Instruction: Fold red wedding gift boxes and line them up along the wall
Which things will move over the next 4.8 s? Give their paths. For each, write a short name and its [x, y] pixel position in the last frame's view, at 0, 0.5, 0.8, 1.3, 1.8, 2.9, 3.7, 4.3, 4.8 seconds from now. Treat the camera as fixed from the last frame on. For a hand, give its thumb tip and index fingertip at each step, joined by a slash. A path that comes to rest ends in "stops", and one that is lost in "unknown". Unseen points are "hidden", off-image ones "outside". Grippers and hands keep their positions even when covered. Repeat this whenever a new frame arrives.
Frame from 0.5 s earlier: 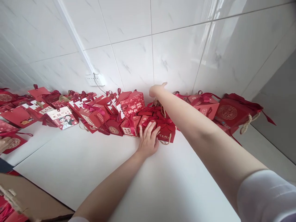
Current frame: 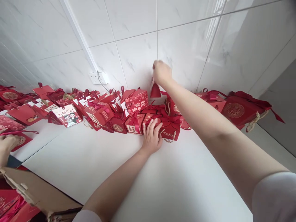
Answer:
bride-and-groom gift box with gold loop: [155, 90] [210, 165] [184, 152] [176, 149] [181, 149] [171, 153] [170, 154] stops
left hand: [159, 135]/[161, 123] [156, 130]/[156, 123] [167, 148]/[171, 133] [160, 136]/[157, 132] [171, 147]/[167, 134] [165, 137]/[165, 142] [164, 137]/[162, 146] [164, 136]/[162, 139] [164, 137]/[156, 146]
right hand: [158, 71]/[154, 68] [191, 110]/[187, 112] [193, 124]/[188, 127] [190, 130]/[182, 134] [187, 124]/[185, 133] [175, 140]/[170, 139] [175, 140]/[166, 141] [174, 140]/[171, 137] [172, 143]/[170, 139]

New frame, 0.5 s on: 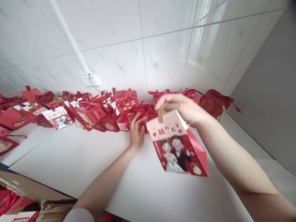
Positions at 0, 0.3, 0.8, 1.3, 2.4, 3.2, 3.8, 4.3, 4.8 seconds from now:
bride-and-groom gift box with gold loop: [177, 145] [164, 142] [161, 142] [164, 140] [155, 144] [154, 145] [153, 143] stops
left hand: [143, 126]/[144, 120] [151, 140]/[156, 128] [149, 132]/[146, 129] [156, 140]/[154, 129] [150, 130]/[151, 135] [149, 131]/[148, 139] [149, 131]/[148, 133] [149, 131]/[143, 139] [149, 131]/[145, 139]
right hand: [164, 104]/[160, 106] [168, 117]/[167, 120] [168, 122]/[164, 128] [166, 117]/[166, 126] [157, 133]/[153, 132] [158, 133]/[151, 134] [157, 133]/[154, 130] [156, 135]/[153, 132] [155, 140]/[153, 139]

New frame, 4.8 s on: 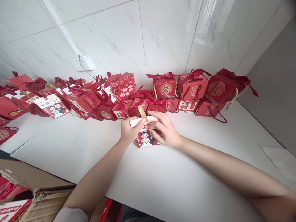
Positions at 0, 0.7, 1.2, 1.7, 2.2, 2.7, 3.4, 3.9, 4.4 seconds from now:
bride-and-groom gift box with gold loop: [147, 133] [151, 134] [148, 125] [149, 122] stops
left hand: [145, 120]/[140, 128] [146, 123]/[145, 128] [136, 115]/[142, 115] [135, 115]/[143, 116] stops
right hand: [151, 129]/[149, 128] [150, 121]/[153, 124] [155, 119]/[150, 119] [157, 130]/[149, 120] [157, 135]/[149, 121] stops

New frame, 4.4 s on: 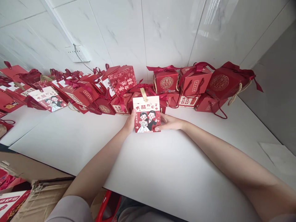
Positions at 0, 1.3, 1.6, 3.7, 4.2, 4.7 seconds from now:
bride-and-groom gift box with gold loop: [147, 115] [147, 121] [148, 120] [142, 114] [136, 108] [145, 117]
left hand: [133, 109]/[144, 111] [137, 110]/[143, 110] [148, 118]/[138, 102] unknown
right hand: [156, 130]/[148, 115] [150, 119]/[145, 112] [150, 118]/[147, 114] [158, 114]/[150, 111] [155, 116]/[153, 108] [171, 101]/[169, 96]

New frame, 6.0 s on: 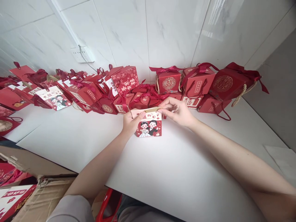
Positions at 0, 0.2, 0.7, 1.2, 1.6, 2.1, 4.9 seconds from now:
bride-and-groom gift box with gold loop: [149, 124] [149, 124] [149, 126] [149, 125] [149, 125] [145, 115] outside
left hand: [145, 112]/[143, 115] [141, 110]/[142, 115] [148, 115]/[147, 112] [147, 114]/[146, 114] [147, 114]/[146, 114] [135, 106]/[141, 108] unknown
right hand: [159, 112]/[161, 109] [158, 112]/[159, 107] [154, 118]/[153, 117] [154, 115]/[155, 115] [155, 113]/[158, 119] [156, 135]/[148, 115] [153, 126]/[150, 124]

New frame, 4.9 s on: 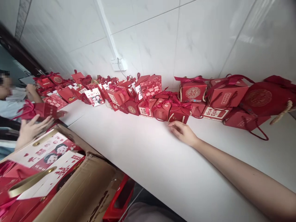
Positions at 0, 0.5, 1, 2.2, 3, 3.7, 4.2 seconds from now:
large red gift box with gold emblem and rope handles: [266, 99] [266, 99] [266, 99] [268, 92] [257, 82] [251, 79] outside
right hand: [172, 128]/[169, 127] [184, 113]/[178, 110] [278, 83]/outside [261, 107]/outside [245, 106]/[251, 96] [239, 80]/[279, 60] outside

